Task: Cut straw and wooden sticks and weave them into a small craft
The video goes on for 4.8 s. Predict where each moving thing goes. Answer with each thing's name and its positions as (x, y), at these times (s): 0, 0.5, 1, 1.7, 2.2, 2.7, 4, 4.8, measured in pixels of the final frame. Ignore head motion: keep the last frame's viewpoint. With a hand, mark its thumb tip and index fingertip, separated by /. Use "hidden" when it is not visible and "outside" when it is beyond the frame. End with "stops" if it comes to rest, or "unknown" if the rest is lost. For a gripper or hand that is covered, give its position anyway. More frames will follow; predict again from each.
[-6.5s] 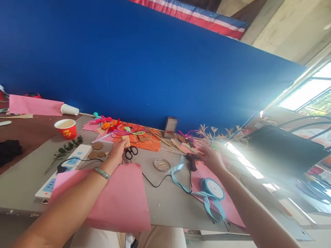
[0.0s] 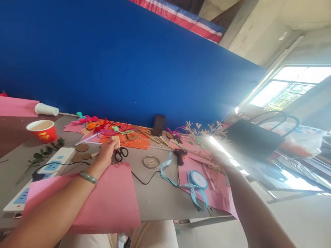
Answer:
small woven wooden stick craft: (116, 142) (121, 143) (123, 143) (132, 154) (130, 150) (131, 143) (134, 162) (122, 141)
left hand: (118, 141)/(118, 141) (122, 141)/(123, 143) (125, 142)/(126, 145) (134, 152)/(129, 158) (133, 151)/(130, 157) (130, 148)/(133, 151) (132, 165)/(126, 164) (121, 137)/(122, 143)

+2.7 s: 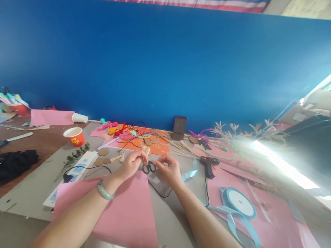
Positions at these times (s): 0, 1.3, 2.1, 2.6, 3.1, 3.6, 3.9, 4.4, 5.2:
small woven wooden stick craft: (146, 150) (150, 173) (137, 148) (145, 144) (140, 146) (142, 149) (143, 151) (145, 154) (144, 147)
left hand: (145, 157)/(148, 159) (147, 176)/(141, 174) (137, 143)/(138, 150) (144, 152)/(145, 148) (140, 147)/(141, 152) (155, 167)/(157, 164) (154, 165)/(155, 168) (148, 157)/(148, 155) (145, 153)/(144, 152)
right hand: (154, 160)/(159, 165) (145, 177)/(153, 173) (152, 164)/(148, 157) (155, 162)/(165, 142) (160, 162)/(165, 142) (164, 176)/(152, 147) (160, 183)/(151, 148) (174, 167)/(166, 141) (159, 160)/(159, 145)

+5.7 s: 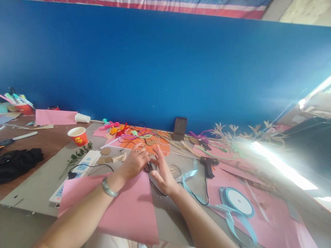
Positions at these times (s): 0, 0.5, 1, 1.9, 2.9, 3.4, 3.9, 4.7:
small woven wooden stick craft: (144, 146) (143, 145) (142, 145) (141, 148) (153, 157) (151, 159) (150, 159) (144, 154)
black-handled scissors: (149, 166) (149, 166) (147, 162) (161, 154) (167, 153) (163, 155) (161, 156) (192, 154)
left hand: (148, 158)/(150, 161) (142, 150)/(142, 153) (142, 150)/(144, 149) (144, 148)/(142, 148) (151, 158)/(152, 156) (152, 160)/(154, 158) (154, 167)/(153, 164) (150, 158)/(147, 155)
right hand: (153, 172)/(158, 146) (163, 161)/(160, 145) (147, 167)/(149, 167) (160, 159)/(160, 158) (157, 158)/(164, 157) (155, 161)/(162, 160) (153, 162)/(162, 161) (186, 146)/(189, 151)

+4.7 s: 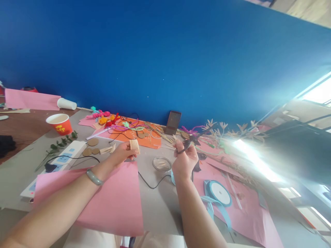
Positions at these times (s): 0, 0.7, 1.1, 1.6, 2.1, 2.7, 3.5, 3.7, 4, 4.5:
small woven wooden stick craft: (134, 146) (133, 145) (133, 145) (136, 146) (141, 152) (136, 146) (141, 153) (142, 154) (144, 154) (141, 157)
black-handled scissors: (184, 149) (164, 147) (165, 147) (163, 146) (153, 151) (194, 143) (155, 154) (157, 154) (160, 152) (154, 158)
left hand: (140, 151)/(138, 148) (138, 149)/(136, 146) (138, 150)/(136, 147) (140, 150)/(139, 148) (145, 156)/(144, 153) (140, 149)/(139, 148) (145, 156)/(140, 159) (146, 158)/(144, 155) (143, 157)/(141, 159) (147, 163)/(145, 163)
right hand: (178, 140)/(181, 145) (162, 153)/(167, 154) (163, 151)/(167, 152) (156, 146)/(160, 147) (145, 154)/(151, 154) (179, 139)/(185, 143) (144, 157)/(150, 155) (146, 157)/(153, 156) (150, 155)/(156, 156) (146, 159)/(152, 160)

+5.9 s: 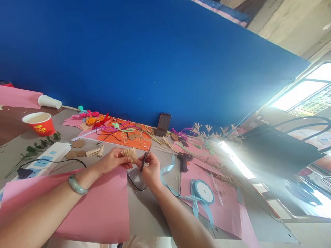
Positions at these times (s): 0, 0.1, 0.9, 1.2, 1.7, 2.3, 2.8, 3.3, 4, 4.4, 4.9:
small woven wooden stick craft: (130, 155) (130, 155) (134, 158) (134, 155) (131, 159) (131, 159) (131, 161) (131, 162) (128, 158) (130, 158) (127, 156)
left hand: (133, 158)/(134, 160) (133, 159)/(134, 161) (132, 158)/(129, 160) (132, 156)/(130, 158) (135, 165)/(130, 164) (135, 165)/(128, 167) (137, 163)/(129, 169) (136, 166)/(126, 169) (134, 158)/(129, 164) (135, 161)/(130, 164) (134, 157)/(130, 160)
right hand: (135, 159)/(142, 160) (136, 159)/(142, 160) (136, 161)/(142, 159) (138, 158)/(144, 158) (134, 162)/(142, 162) (136, 161)/(142, 163) (137, 161)/(141, 161) (138, 162)/(142, 162) (134, 161)/(140, 160) (133, 165)/(138, 163) (131, 166)/(138, 165)

